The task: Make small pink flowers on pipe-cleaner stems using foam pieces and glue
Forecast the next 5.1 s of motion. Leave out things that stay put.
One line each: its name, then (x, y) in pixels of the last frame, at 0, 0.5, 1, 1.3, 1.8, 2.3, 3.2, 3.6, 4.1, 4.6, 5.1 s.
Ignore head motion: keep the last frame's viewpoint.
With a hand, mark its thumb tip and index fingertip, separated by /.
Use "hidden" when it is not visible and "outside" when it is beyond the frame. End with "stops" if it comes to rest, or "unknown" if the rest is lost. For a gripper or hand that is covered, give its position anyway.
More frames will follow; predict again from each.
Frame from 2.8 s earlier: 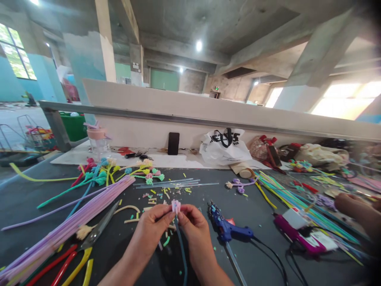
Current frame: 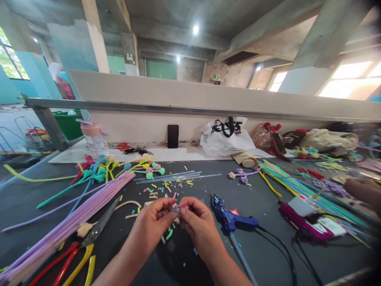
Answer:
left hand: (179, 213)/(179, 204) (178, 214)/(179, 218) (179, 218)/(182, 214) (177, 219)/(182, 217) (177, 218)/(180, 226) (175, 209)/(173, 217) (178, 207)/(175, 210) (177, 207)/(178, 208) (177, 207)/(175, 211) (177, 210)/(179, 216) (177, 211)/(180, 220)
right hand: (180, 208)/(182, 209) (177, 211)/(181, 212) (181, 209)/(186, 207) (180, 213)/(184, 211) (179, 218)/(182, 214) (198, 195)/(186, 194) (179, 208)/(182, 199) (177, 210)/(179, 206) (179, 210)/(180, 203) (183, 206)/(182, 199) (181, 218)/(179, 205)

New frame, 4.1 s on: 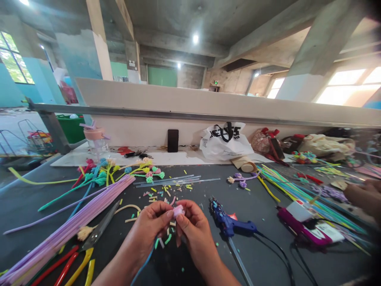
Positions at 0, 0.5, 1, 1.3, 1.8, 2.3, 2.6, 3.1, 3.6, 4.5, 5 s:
pink flower on blue pipe-cleaner stem: (177, 212) (176, 212) (175, 216) (171, 211) (161, 200) (167, 198) (164, 198) (142, 174) (122, 171) (131, 174) (156, 184)
left hand: (176, 211)/(174, 215) (176, 214)/(178, 220) (176, 215)/(179, 223) (172, 214)/(175, 216) (164, 201)/(162, 203) (170, 204)/(170, 210) (167, 203)/(167, 209) (146, 178)/(142, 185) (128, 178)/(126, 183) (137, 185)/(135, 185) (156, 192)/(155, 196)
right hand: (178, 214)/(179, 207) (182, 210)/(181, 203) (180, 222)/(177, 208) (184, 214)/(182, 200) (159, 226)/(161, 228) (167, 221)/(165, 233) (167, 217)/(165, 230) (191, 206)/(196, 199) (177, 208)/(178, 203) (178, 201)/(171, 203) (169, 202)/(167, 200)

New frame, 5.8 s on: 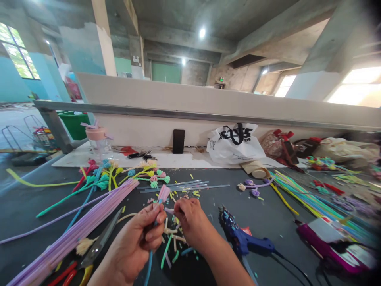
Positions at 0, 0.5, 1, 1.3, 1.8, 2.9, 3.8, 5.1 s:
pink flower on blue pipe-cleaner stem: (163, 197) (164, 197) (159, 197) (159, 197) (161, 197) (141, 191) (170, 205) (171, 205)
left hand: (161, 207)/(160, 214) (162, 208)/(162, 215) (157, 208)/(158, 212) (157, 208)/(157, 214) (157, 209)/(155, 216) (139, 206)/(138, 206) (167, 214)/(165, 223) (169, 211)/(167, 220)
right hand: (178, 211)/(176, 217) (177, 215)/(177, 221) (196, 210)/(189, 209) (185, 221)/(181, 224) (177, 208)/(173, 208) (164, 223)/(159, 226) (169, 215)/(164, 221) (190, 202)/(187, 205)

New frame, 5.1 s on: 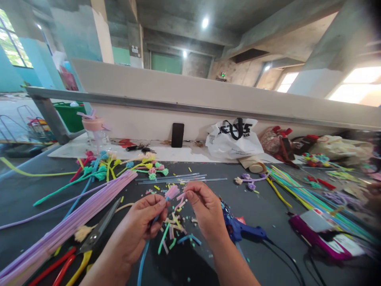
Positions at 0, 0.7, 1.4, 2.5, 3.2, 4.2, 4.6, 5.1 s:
pink flower on blue pipe-cleaner stem: (170, 195) (164, 193) (177, 201) (182, 203) (181, 203) (176, 199) (172, 196) (166, 190)
blue hot glue gun: (235, 228) (235, 228) (235, 237) (216, 256) (216, 255) (231, 235) (236, 239) (242, 243)
left hand: (168, 200)/(165, 208) (164, 202)/(162, 207) (175, 210)/(173, 214) (177, 211)/(174, 218) (177, 210)/(174, 218) (174, 208)/(173, 213) (169, 206)/(168, 210) (165, 201)/(164, 205)
right hand: (189, 191)/(186, 195) (232, 214)/(215, 203) (230, 244)/(225, 232) (207, 244)/(206, 257) (207, 242)/(203, 250) (232, 240)/(227, 233) (256, 249)/(238, 228) (179, 215)/(176, 216)

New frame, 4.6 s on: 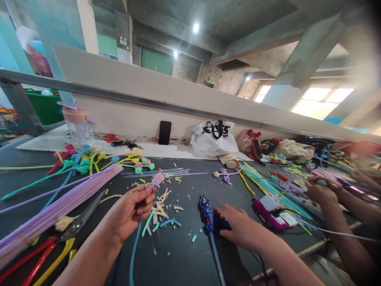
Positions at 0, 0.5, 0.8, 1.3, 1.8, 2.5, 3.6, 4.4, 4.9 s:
pink flower on blue pipe-cleaner stem: (157, 181) (152, 176) (153, 176) (157, 180) (157, 180) (158, 181) (166, 190) (171, 196) (170, 197)
small pink foam piece: hidden hidden hidden hidden hidden hidden (181, 204) (177, 196) (175, 195)
left hand: (154, 189)/(153, 193) (150, 185)/(150, 189) (152, 187)/(151, 190) (154, 189)/(154, 193) (156, 188)/(156, 192) (158, 190)/(156, 193) (164, 196)/(163, 201) (168, 201)/(164, 207) (168, 204)/(164, 208)
right hand: (224, 224)/(212, 209) (163, 201)/(160, 202) (162, 202)/(159, 201) (168, 197)/(160, 195) (166, 203)/(165, 202) (170, 210)/(167, 211) (184, 203)/(182, 206) (181, 194)/(181, 198) (179, 195)/(179, 196)

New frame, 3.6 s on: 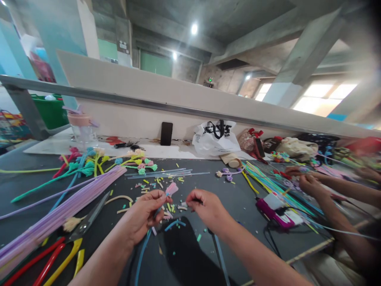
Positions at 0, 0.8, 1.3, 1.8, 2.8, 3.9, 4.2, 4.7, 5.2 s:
pink flower on blue pipe-cleaner stem: (170, 191) (175, 196) (174, 198) (175, 198) (170, 189) (191, 166) (193, 166) (194, 168) (190, 173)
small pink foam piece: (185, 204) (181, 196) (179, 196) (179, 196) hidden hidden hidden hidden hidden
left hand: (168, 197)/(167, 202) (172, 201)/(168, 207) (173, 204)/(168, 208) (172, 205)/(170, 209) (168, 196)/(168, 198) (180, 177)/(188, 175) (179, 177)/(191, 172) (187, 179)/(188, 168) (186, 180)/(187, 174)
right hand: (188, 203)/(186, 206) (185, 195)/(185, 198) (183, 195)/(183, 197) (184, 196)/(181, 197) (200, 166)/(197, 162) (199, 172)/(198, 148) (193, 173)/(192, 155) (192, 174)/(192, 165) (191, 179)/(191, 169)

